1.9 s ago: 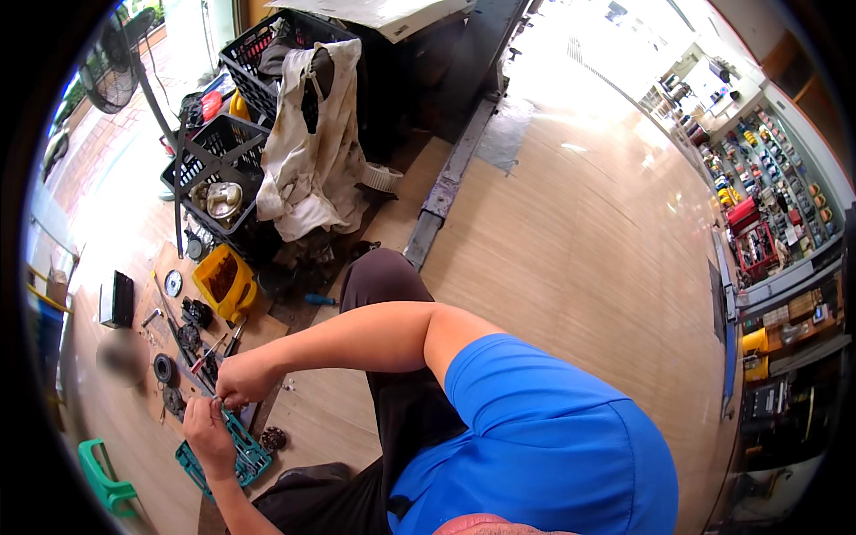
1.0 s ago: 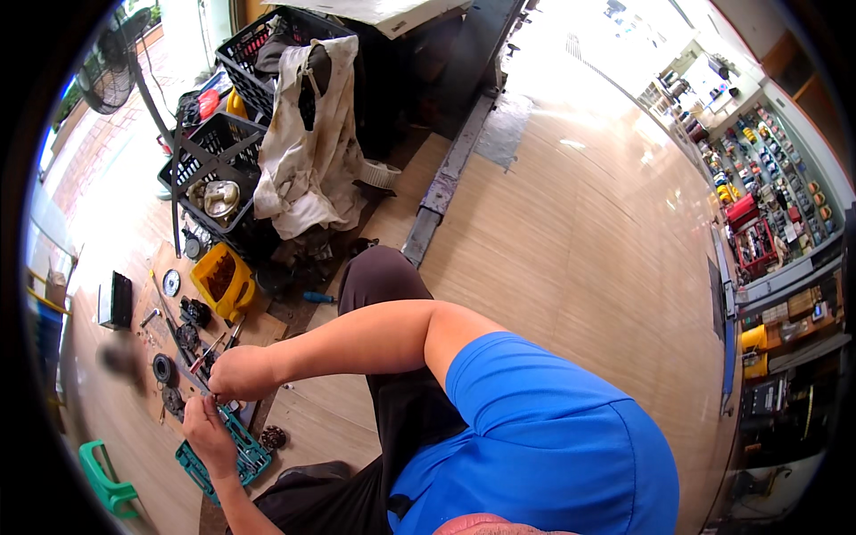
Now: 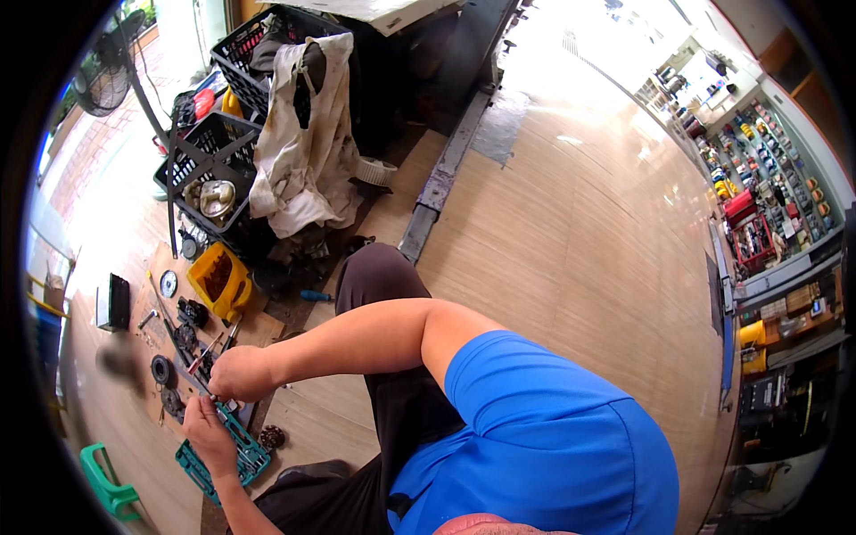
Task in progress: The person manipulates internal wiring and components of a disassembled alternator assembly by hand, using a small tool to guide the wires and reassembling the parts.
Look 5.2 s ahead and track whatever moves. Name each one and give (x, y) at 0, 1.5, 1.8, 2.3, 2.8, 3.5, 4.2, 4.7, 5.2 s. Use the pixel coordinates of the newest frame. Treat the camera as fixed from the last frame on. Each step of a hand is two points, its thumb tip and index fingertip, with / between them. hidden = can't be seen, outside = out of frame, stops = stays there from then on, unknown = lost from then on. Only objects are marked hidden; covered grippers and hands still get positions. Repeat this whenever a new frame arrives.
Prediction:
small bundle of copper wire: (211, 397) (211, 392) (220, 393) (219, 392) (212, 393) (220, 391) (216, 385) (208, 381) (213, 377)
right hand: (234, 401)/(233, 393) (233, 397)/(233, 390) (228, 401)/(236, 389) (231, 401)/(236, 388) (231, 394)/(232, 384) (237, 391)/(239, 384) (224, 377)/(226, 369) (217, 373)/(229, 376) (220, 365)/(228, 365)

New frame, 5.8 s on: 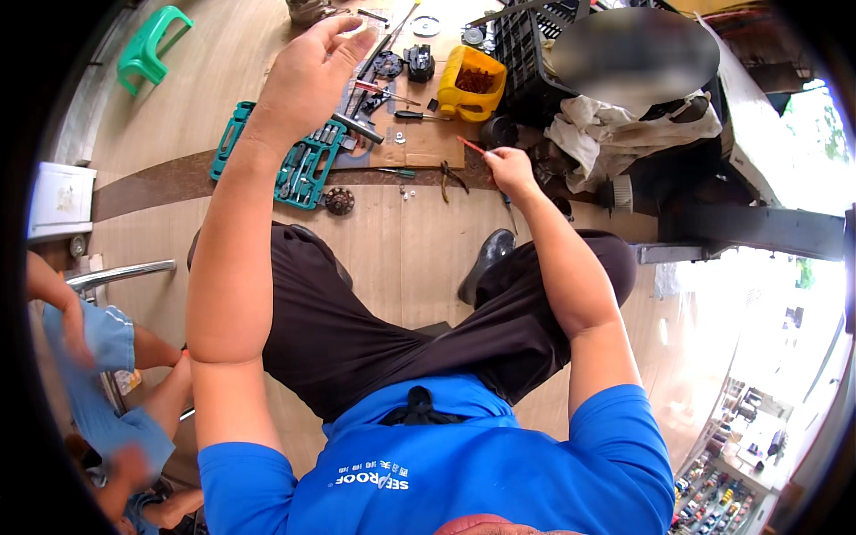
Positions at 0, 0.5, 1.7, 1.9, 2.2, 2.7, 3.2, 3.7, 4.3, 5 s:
copper-wound motor rotor: (338, 202) (338, 202) (338, 202) (337, 205) (310, 160) outside outside outside (522, 122) (471, 156)
small bundle of copper wire: (473, 147) (493, 131) hidden hidden hidden hidden hidden hidden hidden hidden
long crinkled copper wire strand: hidden hidden hidden hidden hidden hidden hidden (715, 178) (513, 293) (489, 238)
left hand: (370, 36)/(357, 25) (378, 63)/(359, 45) (276, 10)/(275, 6) (281, 15)/(280, 14) (272, 27)/(260, 26) (213, 30)/(286, 1) outside outside (448, 72)/(481, 81) (398, 108)/(453, 128)
right hand: (485, 154)/(483, 161) (500, 141)/(498, 143) (348, 202)/(353, 199) (349, 204)/(348, 205) (330, 165)/(323, 162) (316, 19)/(305, 5) (429, 73)/(467, 21) (728, 198)/(727, 192) (601, 410)/(603, 407) (459, 194)/(440, 196)

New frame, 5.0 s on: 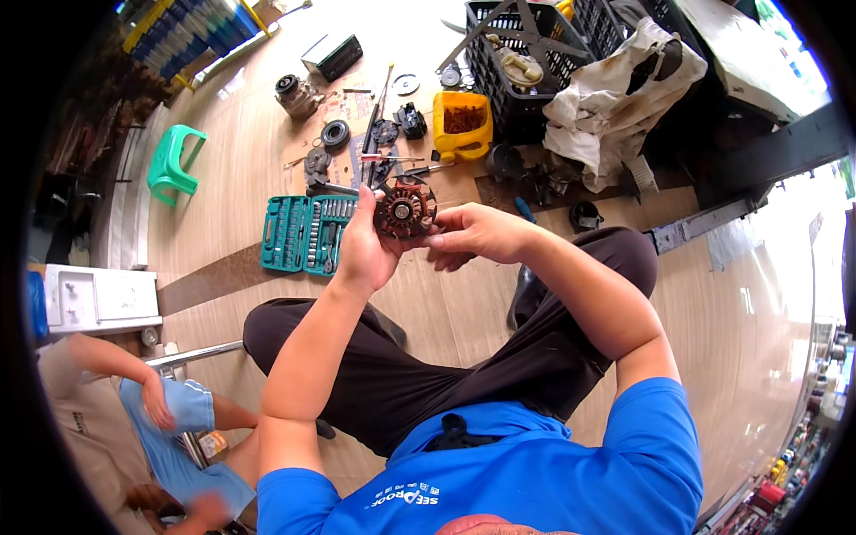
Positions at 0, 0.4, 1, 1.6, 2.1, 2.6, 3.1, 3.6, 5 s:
copper-wound motor rotor: (404, 211) (394, 214) (397, 213) (361, 200) (334, 183) (354, 191) (374, 207) (404, 200) (325, 180)
long crinkled copper wire strand: (500, 264) (431, 217) (442, 194) hidden hidden (579, 289) (554, 351) hidden hidden
left hand: (361, 186)/(413, 185) (354, 190)/(405, 193) (362, 184)/(403, 197) (325, 179)/(370, 178) (302, 164)/(335, 169) (310, 175)/(356, 167) (339, 169)/(387, 181) (366, 161)/(412, 176) (289, 172)/(327, 165)
right hand: (431, 239)/(422, 245) (440, 223)/(439, 236) (461, 182)/(461, 183) (481, 180)/(489, 187) (502, 189)/(503, 185) (628, 329)/(627, 328) (654, 394)/(659, 376) (434, 223)/(420, 207) (469, 234)/(462, 231)

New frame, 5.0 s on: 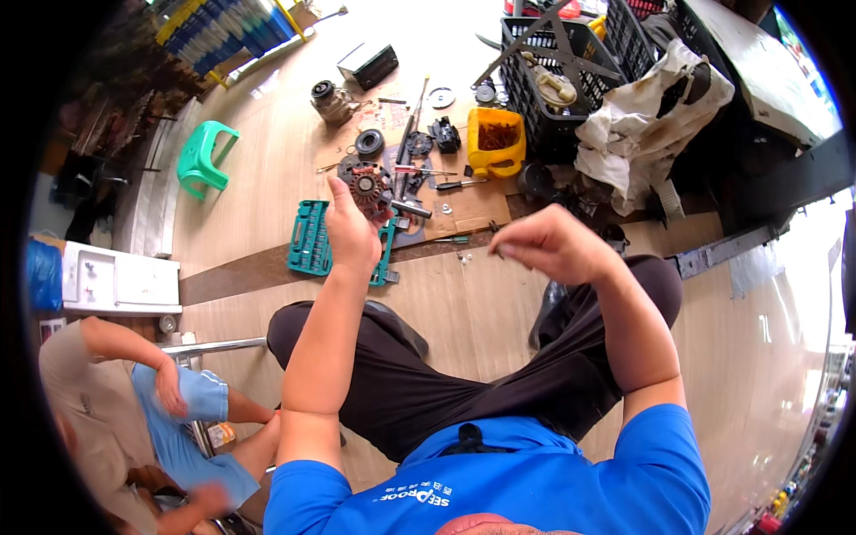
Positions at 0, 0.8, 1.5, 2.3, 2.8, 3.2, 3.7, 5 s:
copper-wound motor rotor: (365, 189) (427, 218) (400, 202) (430, 233) (415, 214) (418, 228) (366, 189) (400, 200)
long crinkled copper wire strand: hidden hidden hidden hidden hidden (479, 184) hidden (580, 376)
left hand: (330, 178)/(368, 174) (386, 189)/(432, 196) (364, 182)/(403, 184) (407, 193)/(440, 219) (380, 184)/(420, 196) (399, 190)/(420, 213) (333, 175)/(370, 175) (358, 185)/(398, 177)
right hand: (505, 254)/(498, 250) (453, 249)/(447, 260) (479, 274)/(479, 280) (460, 254)/(447, 247) (460, 285)/(464, 291) (511, 183)/(515, 192) (492, 284)/(478, 261) (637, 453)/(643, 452)

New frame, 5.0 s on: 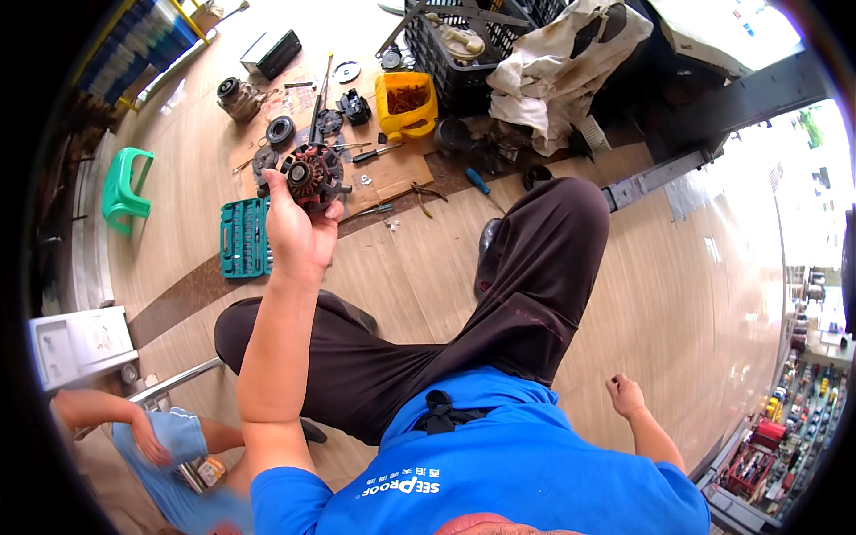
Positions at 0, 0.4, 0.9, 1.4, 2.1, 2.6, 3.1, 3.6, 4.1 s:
copper-wound motor rotor: (312, 177) (316, 176) (328, 188) (333, 178) (340, 195) (265, 175) (280, 198) (256, 177) (281, 178)
long crinkled copper wire strand: (535, 318) (492, 332) hidden hidden (406, 126) hidden hidden hidden (576, 310)
left hand: (268, 171)/(306, 153) (268, 172)/(311, 158) (284, 172)/(332, 165) (293, 159)/(336, 160) (306, 162)/(346, 176) (228, 178)/(264, 161) (248, 160)/(283, 174) (221, 175)/(256, 160) (241, 180)/(276, 158)
right hand: (613, 383)/(619, 381) (655, 284)/(654, 267) (359, 201)/(352, 210) (403, 200)/(401, 207) (436, 107)/(439, 109) (425, 220)/(436, 217) (452, 107)/(451, 109) (554, 278)/(546, 262) (628, 383)/(631, 379)

